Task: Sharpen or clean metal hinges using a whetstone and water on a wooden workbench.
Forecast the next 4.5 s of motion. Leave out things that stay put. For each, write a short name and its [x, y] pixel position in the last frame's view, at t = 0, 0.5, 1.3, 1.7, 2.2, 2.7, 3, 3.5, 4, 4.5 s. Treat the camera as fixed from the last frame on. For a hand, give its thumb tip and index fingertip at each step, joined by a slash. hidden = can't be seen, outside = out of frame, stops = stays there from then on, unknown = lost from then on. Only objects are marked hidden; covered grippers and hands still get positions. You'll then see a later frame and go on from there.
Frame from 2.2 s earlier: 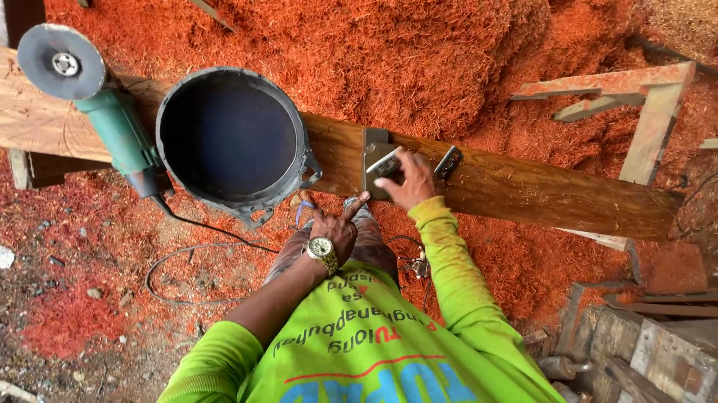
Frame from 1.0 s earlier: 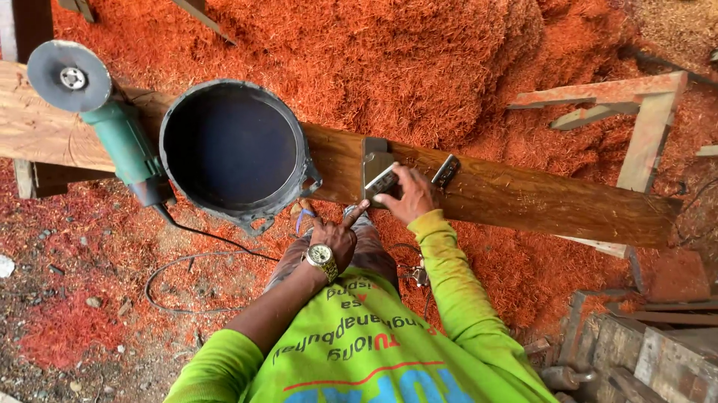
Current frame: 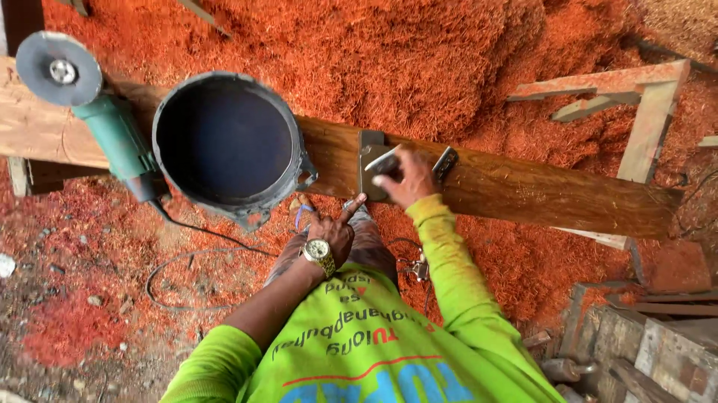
slotted metal hinge plate: [384, 161] [389, 161] [420, 153] [402, 219] [373, 232] [363, 224] [362, 226] stops
left hand: [338, 236]/[346, 224] [338, 237]/[342, 231] [341, 238]/[345, 230] [364, 225]/[371, 210] [375, 242]/[375, 224] [366, 228]/[365, 216] [364, 224]/[363, 217] [345, 226]/[361, 211] stops
right hand: [376, 182]/[392, 155] [383, 179]/[399, 152] [411, 162]/[428, 148] [429, 213]/[389, 224] [404, 225]/[368, 239] [349, 252]/[372, 204] [350, 250]/[367, 205] stops

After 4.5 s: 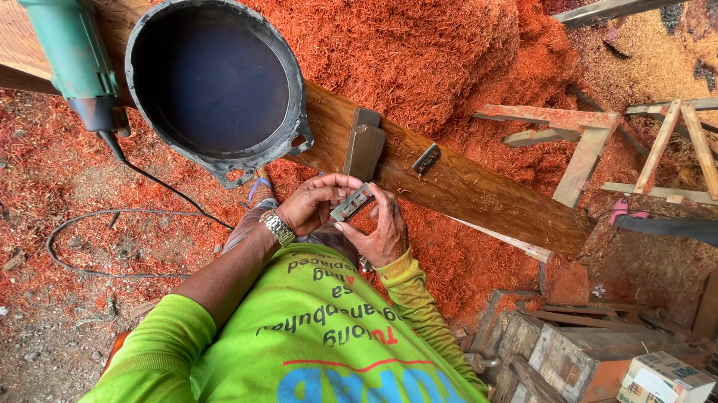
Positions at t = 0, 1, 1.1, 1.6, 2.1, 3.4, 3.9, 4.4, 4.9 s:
right hand: [336, 224]/[369, 184] [338, 222]/[370, 183] [335, 222]/[367, 183] [334, 225]/[363, 186] [332, 223]/[360, 186] stops

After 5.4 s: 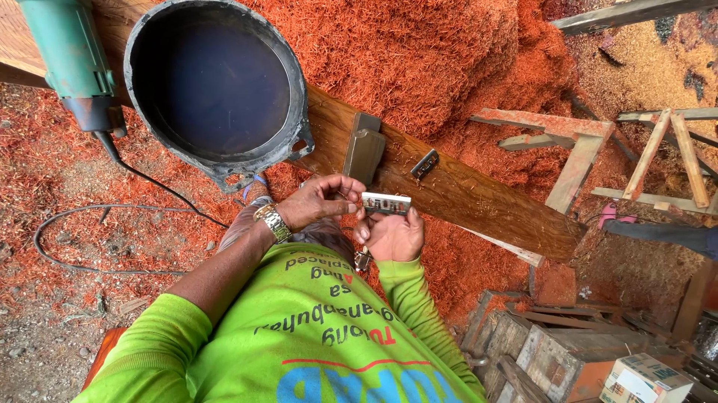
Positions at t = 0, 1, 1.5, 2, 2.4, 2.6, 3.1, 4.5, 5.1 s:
slotted metal hinge plate: [386, 204] [365, 212] [362, 213] [376, 198] [362, 162] [360, 161] [400, 152] [399, 145] [371, 153]
left hand: [354, 210]/[362, 190] [366, 222]/[361, 210] [358, 214]/[354, 213] [342, 187]/[339, 193] [337, 216]/[341, 211] [329, 219]/[331, 214] [320, 220]/[326, 217] [320, 218]/[327, 210] [320, 217]/[324, 211]
right hand: [417, 212]/[376, 206] [386, 209]/[356, 209] [385, 206]/[353, 218] [382, 205]/[371, 186] [347, 171]/[378, 152] [346, 172]/[377, 151] [383, 158]/[413, 149] [385, 153]/[412, 142] [359, 160]/[386, 145]

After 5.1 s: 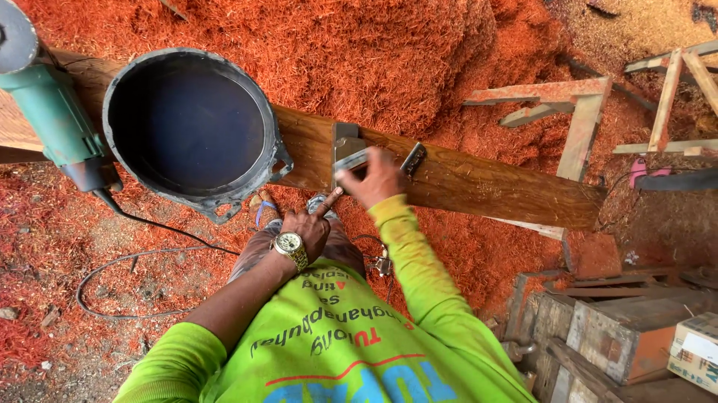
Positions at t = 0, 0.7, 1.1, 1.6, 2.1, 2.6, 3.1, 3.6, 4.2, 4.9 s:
slotted metal hinge plate: [352, 162] [376, 149] [373, 154] [401, 204] [412, 218] [417, 222] [407, 222] [403, 222] [394, 221] [456, 182]
left hand: [315, 235]/[319, 227] [317, 234]/[322, 226] [319, 231]/[325, 221] [361, 203]/[366, 186] [418, 230]/[412, 219] [414, 226]/[417, 216] [397, 220]/[403, 211] [393, 219]/[397, 211] [389, 214]/[391, 209] [367, 175]/[342, 144]
right hand: [342, 172]/[366, 152] [362, 159]/[385, 144] [363, 161]/[384, 149] [426, 195]/[388, 204] [428, 204]/[396, 221] [426, 205]/[392, 206] [422, 203]/[385, 207] [422, 203]/[384, 210] [411, 206]/[376, 224] [452, 185]/[461, 175]

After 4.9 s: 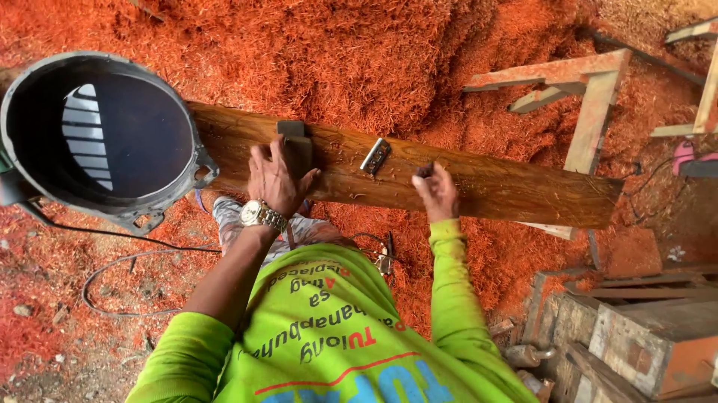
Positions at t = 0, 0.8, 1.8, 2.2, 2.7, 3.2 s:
metal hinge plate with shiny edge: [376, 156] [376, 156] [385, 161] [360, 193] [336, 191] [320, 201]
worn olive-gray whetstone: [296, 158] [263, 156] [260, 165] stops
dark rectangular whetstone: [291, 130] [291, 130] [313, 149] stops
left hand: [313, 171]/[280, 139] [279, 165]/[248, 136] [324, 183]/[305, 141] [348, 192]/[345, 170] [327, 201]/[323, 195] [309, 197]/[309, 214]
right hand: [419, 175]/[433, 163] [395, 166]/[404, 165] [387, 164]/[389, 154] [372, 188]/[353, 185] [358, 190]/[346, 186] [339, 198]/[334, 203]

